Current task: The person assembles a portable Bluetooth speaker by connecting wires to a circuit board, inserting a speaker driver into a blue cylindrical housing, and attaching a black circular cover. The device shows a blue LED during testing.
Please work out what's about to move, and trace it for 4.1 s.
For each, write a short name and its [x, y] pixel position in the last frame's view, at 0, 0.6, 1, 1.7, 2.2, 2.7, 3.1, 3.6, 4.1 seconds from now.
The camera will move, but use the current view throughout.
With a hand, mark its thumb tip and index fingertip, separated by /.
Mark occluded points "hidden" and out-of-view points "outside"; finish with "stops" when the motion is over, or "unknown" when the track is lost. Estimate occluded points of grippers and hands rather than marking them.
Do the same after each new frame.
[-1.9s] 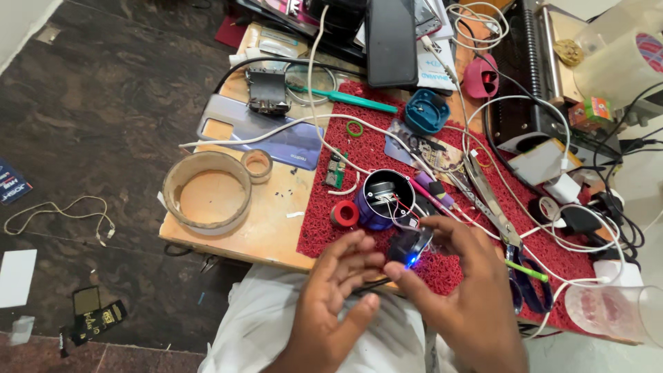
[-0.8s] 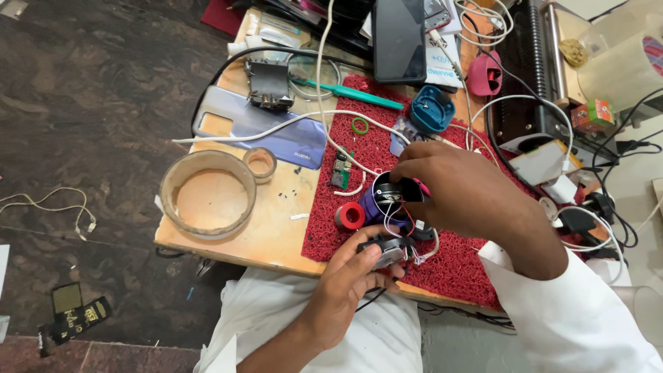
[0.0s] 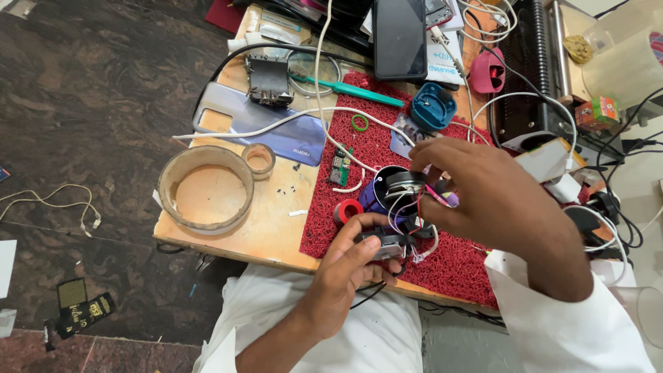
round circuit board module with blue LED: [384, 246] [397, 257] [401, 268] [394, 285] [394, 284] [376, 252] [383, 261] [382, 261] [373, 255]
round speaker driver: [405, 184] [423, 197] [427, 204] [408, 203] [400, 205] [399, 208] [402, 209] [399, 212] [410, 207]
left hand: [371, 241]/[389, 227] [384, 255]/[402, 216] [386, 268]/[402, 236] [376, 266]/[389, 265] [376, 265]/[388, 262] [357, 221]/[374, 234] [367, 236]/[380, 244] [366, 245]/[376, 245] [375, 264]/[369, 229]
right hand: [423, 204]/[417, 166] [461, 232]/[435, 180] [454, 209]/[417, 189] [420, 232]/[395, 189] [409, 226]/[382, 187] [400, 232]/[386, 192] [398, 231]/[396, 193] [406, 230]/[396, 200] [447, 212]/[444, 183]

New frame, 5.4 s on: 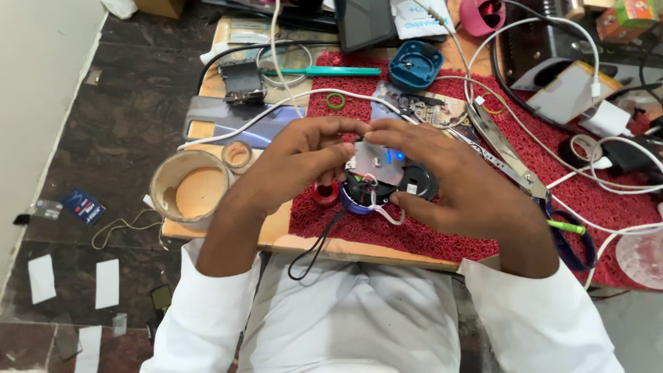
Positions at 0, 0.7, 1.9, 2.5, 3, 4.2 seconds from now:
round circuit board module with blue LED: [375, 169] [362, 173] stops
blue cylindrical speaker housing: [363, 197] [363, 197] [363, 197] [363, 197] [363, 197] [360, 179]
left hand: [352, 152]/[369, 134] [334, 206]/[326, 174] [339, 204]/[328, 192] [335, 197]/[330, 186] [337, 199]/[331, 185] [337, 203]/[331, 186]
right hand: [397, 202]/[370, 136] [368, 212]/[350, 137] [373, 211]/[353, 133] [373, 212]/[354, 134] [374, 210]/[353, 131] [368, 210]/[349, 142]

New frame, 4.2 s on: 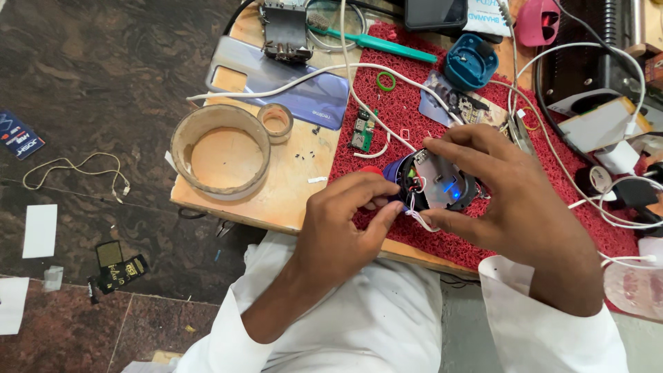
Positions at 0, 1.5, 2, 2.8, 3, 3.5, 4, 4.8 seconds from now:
round circuit board module with blue LED: [435, 181] [434, 201] [425, 224] [436, 212] [432, 211] [429, 202] [431, 200] [422, 204]
blue cylindrical speaker housing: [404, 178] [400, 212] [393, 231] [404, 219] [403, 215] [394, 214] [389, 217] [386, 195]
left hand: [396, 206]/[393, 186] [411, 185]/[419, 140] [405, 209]/[409, 173] [409, 200]/[426, 172] [409, 202]/[426, 181] [410, 193]/[423, 174] [414, 188]/[425, 178] [413, 203]/[433, 149]
right hand: [430, 220]/[428, 143] [412, 244]/[462, 173] [437, 247]/[442, 209] [420, 260]/[466, 189] [422, 250]/[450, 212] [421, 238]/[445, 207] [427, 230]/[438, 213] [394, 235]/[440, 209]

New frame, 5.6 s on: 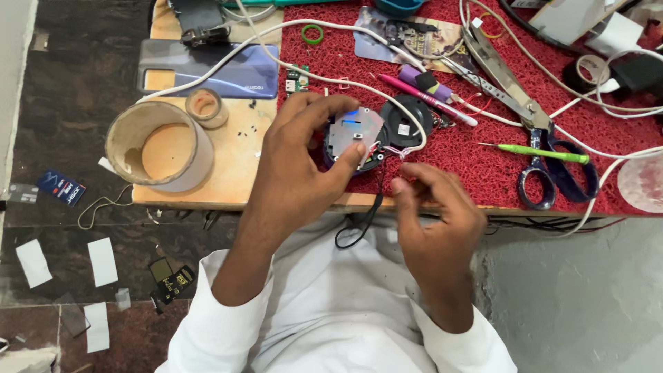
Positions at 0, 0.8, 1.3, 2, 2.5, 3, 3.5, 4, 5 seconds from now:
round circuit board module with blue LED: [357, 137] [365, 136] [367, 135] [362, 139] [365, 135] [369, 133] stops
blue cylindrical speaker housing: [340, 151] [355, 150] [361, 149] [355, 154] [357, 150] hidden hidden hidden hidden
left hand: [361, 149]/[354, 103] [373, 147]/[391, 106] [376, 152]/[392, 122] [373, 153]/[385, 137] [370, 153]/[386, 119] [372, 171]/[385, 145] [376, 163]/[391, 140] [377, 164]/[388, 137] [375, 165]/[387, 132]
right hand: [400, 179]/[412, 165] [404, 160]/[411, 148] [409, 157]/[412, 141] [398, 155]/[404, 139] [400, 161]/[400, 145] [401, 156]/[402, 140] [404, 153]/[405, 136] [401, 157]/[401, 138] [408, 162]/[402, 143]

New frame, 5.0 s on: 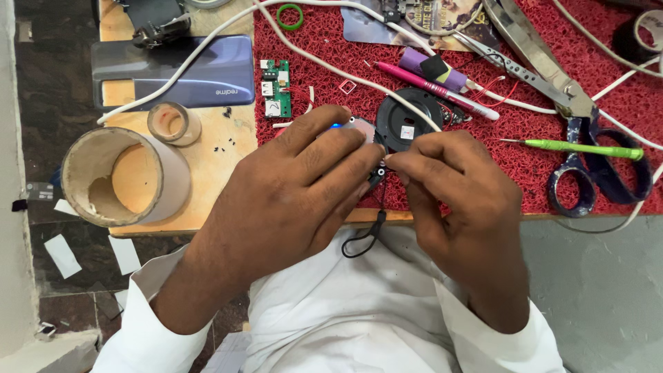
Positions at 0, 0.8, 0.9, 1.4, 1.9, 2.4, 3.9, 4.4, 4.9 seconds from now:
round circuit board module with blue LED: [355, 145] [358, 145] [358, 144] [363, 153] [368, 155] [358, 162] [349, 163] [355, 168] [355, 165]
left hand: [360, 189]/[372, 148] [360, 195]/[376, 150] [360, 200]/[377, 150] [362, 210]/[381, 153] [370, 220]/[387, 154] [350, 222]/[379, 153] [366, 186]/[369, 163] [370, 184]/[374, 165] [373, 184]/[381, 165]
right hand: [405, 175]/[393, 156] [403, 176]/[395, 166] [400, 174]/[394, 167] [416, 186]/[431, 175] [387, 208]/[392, 192] [413, 178]/[411, 159] [405, 190]/[402, 174] [401, 182]/[406, 172] [398, 189]/[399, 179]

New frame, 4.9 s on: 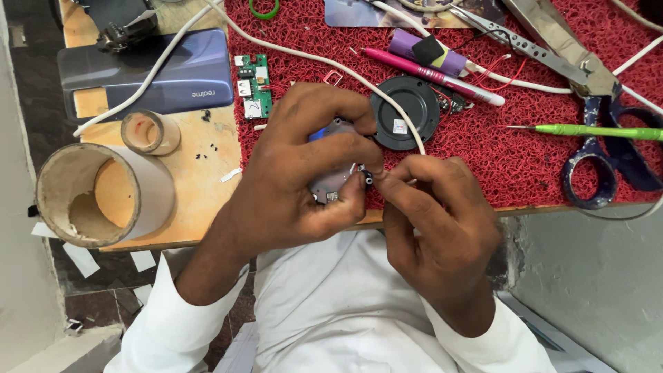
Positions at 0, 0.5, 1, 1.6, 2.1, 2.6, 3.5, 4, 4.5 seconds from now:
round circuit board module with blue LED: [337, 166] [344, 166] [343, 161] [332, 167] [327, 163] [312, 169] [316, 170] [329, 176] [344, 204]
black circular cover: hidden hidden hidden [399, 117] [439, 111] [473, 115] [470, 93] [475, 97] [526, 45]
left hand: [358, 185]/[364, 165] [365, 188]/[378, 162] [371, 178]/[379, 129] [359, 181]/[393, 116] [354, 177]/[373, 78] [342, 185]/[352, 80] [353, 185]/[291, 60] [368, 190]/[308, 89] [396, 202]/[384, 164]
right hand: [388, 187]/[386, 179] [390, 184]/[398, 176] [389, 182]/[398, 171] [423, 149]/[403, 73] [436, 156]/[423, 42] [470, 169]/[489, 41] [483, 136]/[512, 70] [459, 148]/[469, 93] [536, 58]/[574, 10]

